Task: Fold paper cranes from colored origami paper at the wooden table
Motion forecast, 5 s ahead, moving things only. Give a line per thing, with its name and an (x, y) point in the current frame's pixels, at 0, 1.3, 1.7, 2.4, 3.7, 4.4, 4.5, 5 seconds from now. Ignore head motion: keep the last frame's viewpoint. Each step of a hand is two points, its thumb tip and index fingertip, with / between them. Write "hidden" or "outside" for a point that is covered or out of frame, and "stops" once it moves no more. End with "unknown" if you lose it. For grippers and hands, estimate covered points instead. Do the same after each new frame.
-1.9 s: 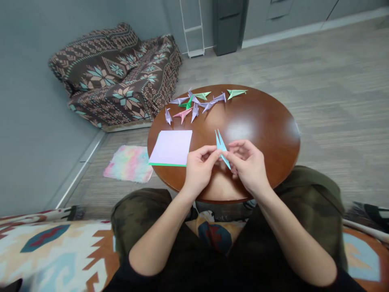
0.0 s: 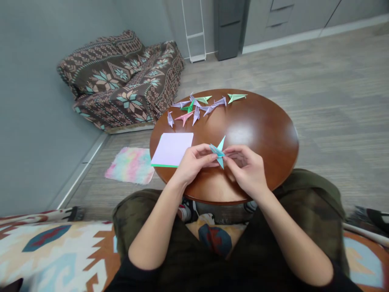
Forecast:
light blue paper crane: (219, 152) (220, 157) (214, 153) (221, 173) (225, 185) (225, 171) (225, 173) (223, 176)
left hand: (220, 157)/(219, 153) (220, 158)/(219, 154) (216, 148)/(216, 149) (232, 161)/(229, 164) (230, 176)/(236, 180) (230, 161)/(227, 165) (231, 163)/(227, 168) (232, 164)/(229, 169)
right hand: (224, 158)/(225, 155) (223, 157)/(225, 166) (215, 159)/(216, 170) (224, 158)/(230, 162) (231, 168)/(231, 169) (229, 157)/(230, 155) (228, 158)/(229, 158) (227, 167)/(232, 162)

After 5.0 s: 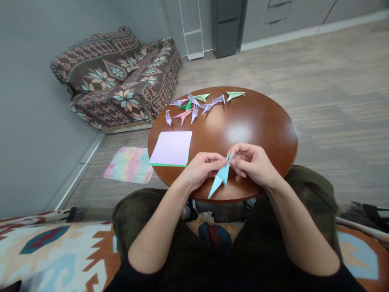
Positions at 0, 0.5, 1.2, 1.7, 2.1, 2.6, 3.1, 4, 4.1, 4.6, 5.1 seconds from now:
light blue paper crane: (222, 174) (214, 171) (217, 165) (215, 163) (221, 152) (222, 153) (222, 154) (217, 157) (217, 157) (222, 160) (223, 159)
left hand: (231, 162)/(228, 167) (231, 162)/(227, 164) (230, 154)/(226, 155) (223, 150)/(220, 151) (223, 152)/(224, 153) (223, 154)/(227, 157) (222, 154)/(226, 158) (226, 157)/(224, 159) (227, 157)/(225, 159) (230, 156)/(226, 158) (227, 154)/(225, 154)
right hand: (226, 165)/(231, 159) (227, 161)/(229, 161) (228, 154)/(228, 158) (224, 159)/(216, 152) (226, 155)/(227, 160) (224, 156)/(228, 159) (226, 159)/(229, 162) (226, 157)/(228, 164) (226, 157)/(229, 164) (225, 155)/(230, 167) (230, 153)/(230, 165)

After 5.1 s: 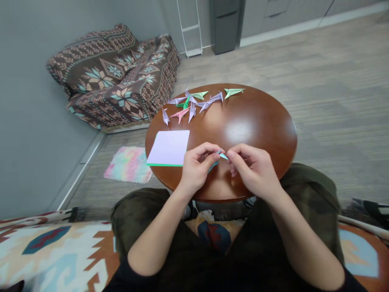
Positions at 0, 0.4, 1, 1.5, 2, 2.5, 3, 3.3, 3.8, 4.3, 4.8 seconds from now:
light blue paper crane: (219, 159) (220, 157) (215, 153) (216, 154) (219, 158) (218, 157) (218, 159) (216, 165) (216, 171) (214, 169) (212, 158)
left hand: (223, 154)/(222, 154) (220, 155)/(224, 157) (218, 155)/(223, 160) (218, 155)/(223, 160) (222, 156)/(225, 162) (225, 155)/(221, 159) (223, 153)/(220, 152) (225, 153)/(220, 148) (228, 160)/(222, 155) (225, 157)/(219, 155) (213, 147)/(206, 147)
right hand: (226, 154)/(227, 166) (222, 159)/(225, 164) (222, 159)/(226, 166) (222, 161)/(225, 166) (230, 161)/(229, 168) (224, 162)/(224, 163) (225, 159)/(226, 165) (231, 154)/(230, 158) (231, 155)/(227, 157) (229, 155)/(227, 158) (217, 167)/(217, 155)

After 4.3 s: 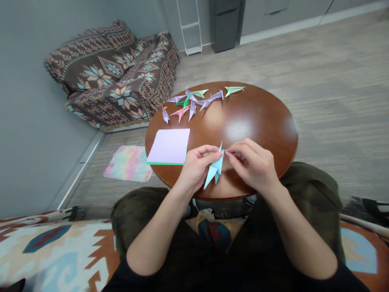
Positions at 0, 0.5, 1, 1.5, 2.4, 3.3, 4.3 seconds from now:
light blue paper crane: (215, 167) (212, 156) (220, 150) (224, 151) (223, 144) (220, 144) (219, 142)
left hand: (226, 155)/(219, 153) (214, 145)/(206, 145) (211, 143)/(212, 145) (220, 153)/(220, 156) (227, 151)/(223, 154) (224, 148)/(222, 154) (225, 148)/(222, 151)
right hand: (230, 153)/(228, 156) (218, 165)/(218, 153) (222, 155)/(228, 151) (226, 155)/(232, 149) (223, 150)/(226, 154) (222, 149)/(224, 153) (224, 149)/(224, 150)

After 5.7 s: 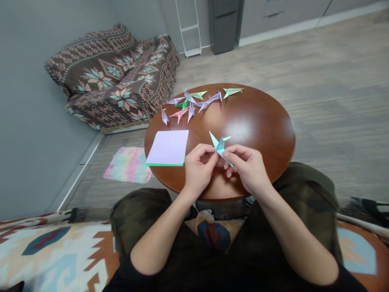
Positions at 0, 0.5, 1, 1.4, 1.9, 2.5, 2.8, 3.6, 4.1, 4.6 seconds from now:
light blue paper crane: (220, 147) (216, 146) (212, 141) (215, 146) (217, 147) (214, 144) (216, 144) (221, 149) (221, 154) (217, 148)
left hand: (221, 152)/(220, 155) (213, 152)/(217, 153) (221, 148)/(215, 149) (225, 151)/(220, 153) (226, 151)/(222, 155) (223, 149)/(219, 155) (224, 151)/(220, 155) (225, 155)/(221, 150) (228, 156)/(213, 136) (221, 153)/(221, 153)
right hand: (220, 153)/(221, 158) (216, 153)/(221, 163) (221, 152)/(223, 155) (221, 152)/(225, 154) (222, 151)/(226, 155) (219, 154)/(222, 155) (223, 154)/(224, 155) (227, 151)/(226, 155) (228, 156)/(230, 158) (225, 155)/(225, 159)

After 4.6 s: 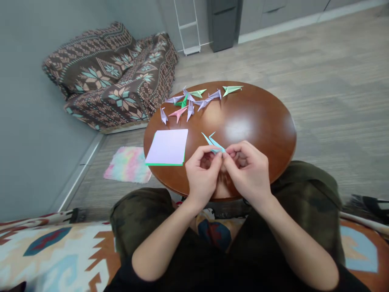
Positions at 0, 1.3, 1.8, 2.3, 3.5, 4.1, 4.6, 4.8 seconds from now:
light blue paper crane: (217, 147) (213, 146) (217, 149) (220, 149) (215, 153) (224, 151) (221, 150) (219, 152)
left hand: (221, 152)/(221, 152) (219, 148)/(214, 150) (220, 151)/(221, 148) (223, 149)/(205, 133) (220, 151)/(215, 158) (225, 156)/(225, 152) (221, 152)/(210, 140) (220, 151)/(208, 140)
right hand: (225, 154)/(225, 158) (223, 157)/(217, 158) (225, 149)/(227, 150) (228, 151)/(228, 151) (223, 159)/(219, 162) (230, 155)/(233, 149) (227, 157)/(227, 157) (224, 159)/(226, 160)

